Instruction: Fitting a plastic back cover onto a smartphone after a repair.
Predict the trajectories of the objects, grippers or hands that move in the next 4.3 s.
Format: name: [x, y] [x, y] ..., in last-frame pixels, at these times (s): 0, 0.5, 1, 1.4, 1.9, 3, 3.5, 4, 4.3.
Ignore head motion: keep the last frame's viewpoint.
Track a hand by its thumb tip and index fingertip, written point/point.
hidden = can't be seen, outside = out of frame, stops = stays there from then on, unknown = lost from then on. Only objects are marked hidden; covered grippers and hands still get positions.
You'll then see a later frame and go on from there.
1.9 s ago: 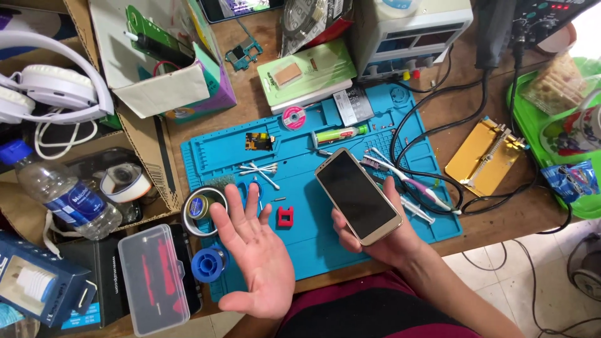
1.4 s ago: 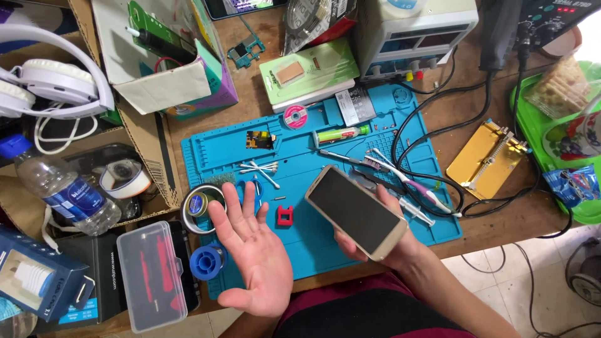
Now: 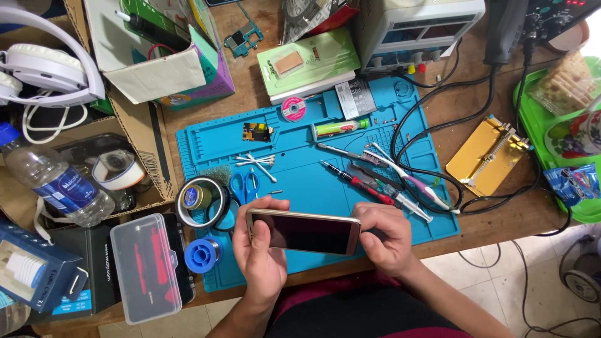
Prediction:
gold smartphone: [303, 233] [291, 235] [287, 241] [284, 243] [288, 249] [290, 250] [286, 245] [322, 207] [319, 210]
left hand: [258, 224]/[267, 204] [248, 222]/[240, 196] [247, 234]/[242, 212] [244, 236]/[241, 215] [250, 240]/[250, 219] [230, 227]/[280, 202] [229, 231]/[280, 201] [292, 214]/[291, 179] [291, 214]/[286, 179]
right hand: [361, 235]/[351, 238] [343, 237]/[341, 247] [345, 232]/[334, 204] [345, 238]/[342, 227] [344, 245]/[347, 225] [328, 254]/[323, 240] [319, 259]/[301, 250] [327, 212]/[319, 210] [321, 218]/[314, 214]

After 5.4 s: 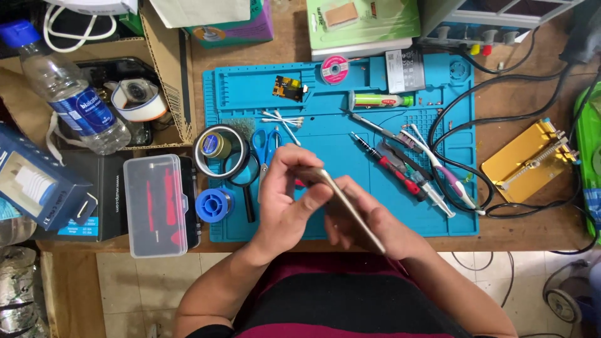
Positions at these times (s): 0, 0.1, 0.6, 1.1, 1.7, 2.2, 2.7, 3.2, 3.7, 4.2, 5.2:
gold smartphone: [347, 210] [333, 210] [327, 199] [322, 206] [319, 209] [356, 208] [326, 221] [334, 210] [340, 209] [344, 204] [335, 181]
left hand: [327, 189]/[315, 161] [321, 177]/[316, 154] [319, 174]/[321, 139] [299, 161]/[322, 153] [319, 177]/[322, 157] [327, 189]/[330, 149] [320, 192]/[319, 170] [332, 188]/[331, 144] [329, 181]/[332, 136] [280, 179]/[264, 109] [304, 158]/[360, 101]
right hand: [389, 220]/[319, 201] [384, 227]/[309, 191] [379, 211]/[318, 210] [375, 220]/[318, 221] [363, 230]/[314, 192] [393, 221]/[325, 213] [358, 237]/[325, 182] [368, 218]/[338, 185] [353, 200]/[343, 166] [357, 204]/[353, 171] [346, 223]/[355, 209]

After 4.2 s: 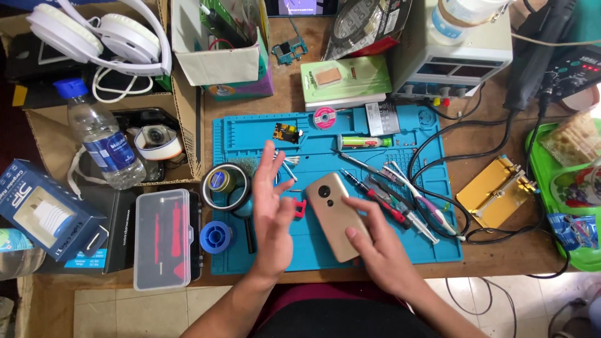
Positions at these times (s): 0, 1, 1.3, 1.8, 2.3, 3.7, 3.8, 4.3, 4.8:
gold smartphone: [338, 217] [326, 200] stops
left hand: [285, 200]/[270, 147] [303, 184]/[346, 140] [309, 184]/[349, 142] [336, 191]/[416, 189] [220, 183]/[266, 134] [303, 216]/[299, 144] [324, 214]/[320, 156] [349, 264]/[325, 261] [358, 288]/[324, 266]
right hand: [350, 230]/[344, 202] [341, 252]/[348, 239] [332, 264]/[348, 254] [349, 245]/[355, 244] [414, 206]/[391, 198] [413, 182]/[386, 143] [382, 198]/[371, 156] [369, 222]/[372, 224] [355, 235]/[352, 242]

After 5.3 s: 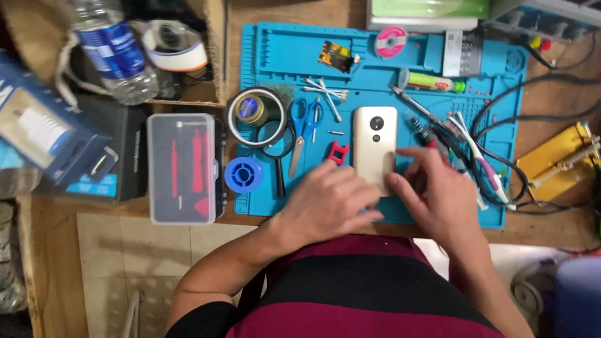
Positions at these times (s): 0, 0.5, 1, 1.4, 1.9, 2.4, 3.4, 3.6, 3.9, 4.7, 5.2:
gold smartphone: [375, 151] [370, 142] [426, 156] [432, 164] [407, 162] [431, 178] [440, 278] [390, 282] [361, 292] [373, 227] [378, 176]
left hand: [381, 216]/[374, 198] [365, 181]/[352, 190] [385, 212]/[380, 173] [389, 182]/[391, 162] [358, 168]/[371, 199] [396, 201]/[379, 227] [335, 242]/[342, 248] [339, 237]/[341, 246] [323, 223]/[327, 235] [306, 199]/[337, 172] [378, 177]/[362, 135]
right hand: [391, 180]/[404, 154] [367, 131]/[378, 102] [450, 150]/[463, 110] [504, 215]/[476, 153] [392, 216]/[379, 162] [462, 198]/[399, 141] [449, 295]/[404, 269] [410, 300]/[361, 276] [393, 313]/[333, 281] [404, 222]/[331, 199] [417, 169]/[352, 163]

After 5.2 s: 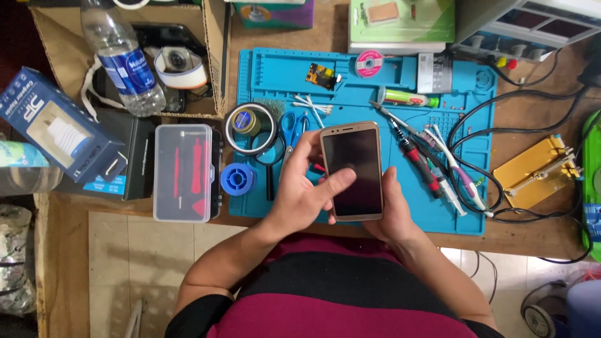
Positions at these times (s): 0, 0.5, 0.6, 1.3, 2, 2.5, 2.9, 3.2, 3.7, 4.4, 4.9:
gold smartphone: [353, 172] [350, 180] [350, 183] [373, 166] [385, 163] [392, 167] [393, 167] [388, 167] [388, 181] [376, 164] [385, 166]
left hand: [351, 172]/[339, 136] [323, 151]/[335, 151] [327, 154]/[335, 152] [384, 209]/[357, 140] [382, 199]/[366, 131] [379, 183]/[375, 132] [375, 185]/[374, 133] [384, 215]/[368, 142] [352, 173]/[361, 163] [362, 182]/[336, 181] [368, 186]/[352, 164]
right hand: [393, 168]/[335, 164] [389, 171]/[329, 172] [386, 175]/[332, 172] [405, 172]/[360, 146] [409, 179]/[384, 140] [409, 186]/[383, 148] [416, 191]/[394, 153] [409, 194]/[384, 151] [413, 210]/[378, 168] [377, 201]/[375, 163] [381, 191]/[389, 180]

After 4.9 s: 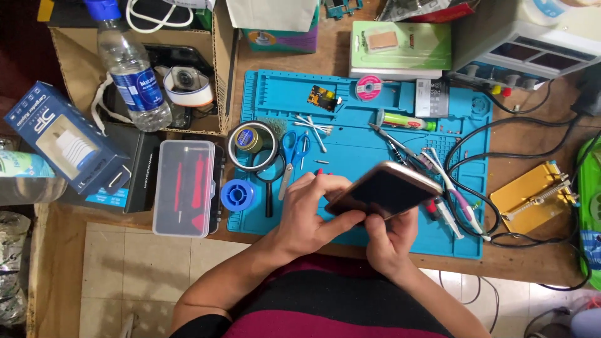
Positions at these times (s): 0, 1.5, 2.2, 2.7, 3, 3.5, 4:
gold smartphone: [383, 193] [175, 61] [183, 75] [193, 74] [193, 74] hidden hidden
left hand: [366, 215]/[351, 193] [333, 250]/[341, 237] [340, 256]/[348, 246] [344, 258]/[340, 259] [376, 257]/[363, 246] [309, 134]/[315, 127] [303, 118]/[306, 128]
right hand: [379, 216]/[387, 206] [203, 59]/[194, 21] [206, 54]/[220, 41] [352, 69]/[359, 127] [429, 214]/[411, 238] [394, 233]/[391, 239] [389, 235]/[388, 242]

